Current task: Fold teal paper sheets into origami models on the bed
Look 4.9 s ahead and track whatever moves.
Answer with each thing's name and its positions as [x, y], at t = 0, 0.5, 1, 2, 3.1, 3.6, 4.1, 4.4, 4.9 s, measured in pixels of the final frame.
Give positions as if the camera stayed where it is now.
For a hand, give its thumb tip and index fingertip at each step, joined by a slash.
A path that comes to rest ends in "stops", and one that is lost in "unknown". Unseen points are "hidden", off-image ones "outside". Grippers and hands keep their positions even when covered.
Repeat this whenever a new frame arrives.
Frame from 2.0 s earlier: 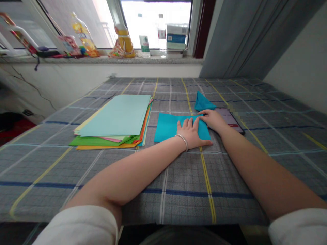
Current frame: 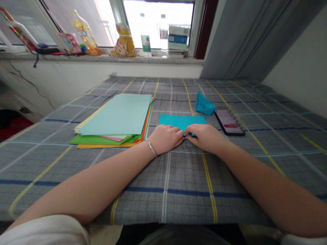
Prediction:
left hand: [183, 138]/[179, 137] [185, 132]/[182, 132] [184, 131]/[180, 133] [178, 127]/[176, 128] [178, 127]/[177, 129] [183, 130]/[180, 132] [179, 128]/[177, 130] [174, 127]/[172, 129] [163, 127]/[162, 129]
right hand: [187, 138]/[187, 137] [187, 132]/[187, 134] [187, 133]/[188, 134] [200, 125]/[201, 127] [189, 129]/[190, 130] [190, 130]/[190, 132] [199, 128]/[198, 129] [202, 128]/[200, 129] [202, 130]/[201, 131]

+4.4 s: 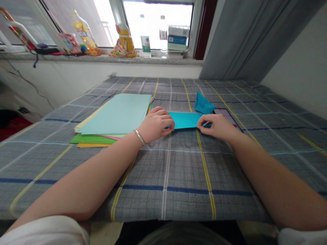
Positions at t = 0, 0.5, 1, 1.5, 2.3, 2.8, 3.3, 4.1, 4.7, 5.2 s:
teal paper sheet: [184, 120] [183, 121] [184, 123] [185, 123] [185, 123] [182, 123] [176, 126] [184, 129] [187, 125] [183, 124]
left hand: [174, 126]/[171, 129] [163, 126]/[161, 128] [165, 135]/[165, 127] [161, 133]/[162, 132] [165, 130]/[166, 123] [162, 124]/[164, 120] [165, 123]/[167, 113] [177, 119]/[184, 120] [173, 117]/[172, 124] [168, 114]/[170, 117]
right hand: [201, 127]/[199, 128] [201, 129]/[200, 130] [199, 131]/[198, 132] [208, 135]/[196, 129] [211, 132]/[200, 128] [204, 127]/[199, 128] [190, 133]/[187, 132] [188, 125]/[190, 126] [194, 121]/[196, 114] [195, 121]/[199, 119]

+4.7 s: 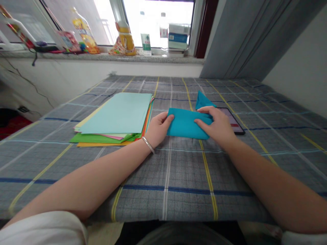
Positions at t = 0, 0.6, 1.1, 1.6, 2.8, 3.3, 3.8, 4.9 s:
left hand: [174, 116]/[173, 123] [169, 114]/[171, 116] [173, 116]/[176, 113] [179, 121]/[181, 119] [182, 121]/[183, 122] [172, 114]/[174, 116] [171, 113]/[169, 105] [170, 115]/[170, 110]
right hand: [195, 120]/[197, 113] [196, 120]/[200, 118] [200, 115]/[203, 117] [191, 122]/[190, 116] [191, 122]/[192, 123] [195, 118]/[196, 115] [198, 116]/[200, 112] [197, 118]/[201, 115]

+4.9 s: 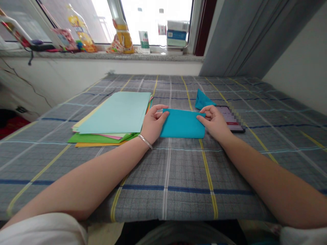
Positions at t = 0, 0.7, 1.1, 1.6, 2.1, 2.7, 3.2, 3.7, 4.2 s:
teal paper sheet: [183, 123] [183, 125] [184, 126] [187, 128] [188, 128] [188, 129] [187, 130] stops
left hand: [169, 114]/[169, 109] [169, 114]/[170, 109] [170, 115]/[171, 113] [171, 119]/[172, 121] [171, 120]/[170, 122] [176, 124]/[182, 125] [181, 127]/[181, 126] [184, 130]/[179, 126] [186, 135]/[183, 122]
right hand: [196, 117]/[201, 114] [196, 116]/[195, 115] [197, 116]/[196, 114] [198, 120]/[195, 119] [197, 121]/[194, 121] [197, 121]/[195, 121] [191, 125]/[187, 122] [184, 134]/[183, 125] [182, 139]/[182, 122]

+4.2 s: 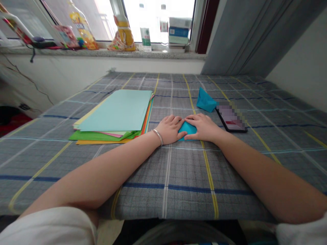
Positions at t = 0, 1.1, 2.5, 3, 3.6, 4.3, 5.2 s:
teal paper sheet: [187, 130] [187, 130] [185, 126] [187, 121] [187, 120] [180, 113] [187, 119]
left hand: [186, 134]/[184, 120] [173, 142]/[177, 120] [183, 140]/[187, 135] [187, 125]/[185, 126] [182, 121]/[180, 122] [171, 113]/[169, 114] [183, 121]/[181, 123]
right hand: [183, 138]/[183, 121] [200, 143]/[196, 118] [189, 135]/[188, 136] [190, 124]/[189, 126] [195, 122]/[194, 123] [201, 118]/[201, 118] [189, 122]/[191, 126]

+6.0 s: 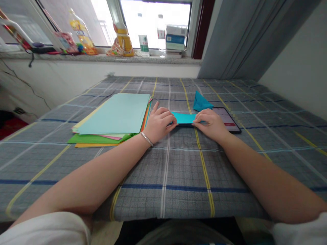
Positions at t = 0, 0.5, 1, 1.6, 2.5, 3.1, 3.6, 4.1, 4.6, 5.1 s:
teal paper sheet: [184, 119] [185, 118] [189, 118] [187, 119] [182, 114] [178, 120] [179, 123] [185, 123] stops
left hand: [177, 123]/[174, 125] [172, 120]/[170, 122] [166, 119]/[163, 121] [171, 120]/[170, 121] [170, 117]/[167, 122] [171, 125]/[167, 116] [165, 121]/[166, 106] [173, 119]/[177, 111] [179, 141]/[182, 129] [173, 141]/[175, 125]
right hand: [193, 123]/[195, 126] [197, 122]/[200, 123] [200, 120]/[203, 122] [198, 121]/[198, 121] [199, 119]/[200, 121] [195, 125]/[197, 123] [193, 126]/[193, 111] [200, 116]/[199, 112] [203, 126]/[195, 122] [196, 132]/[190, 121]

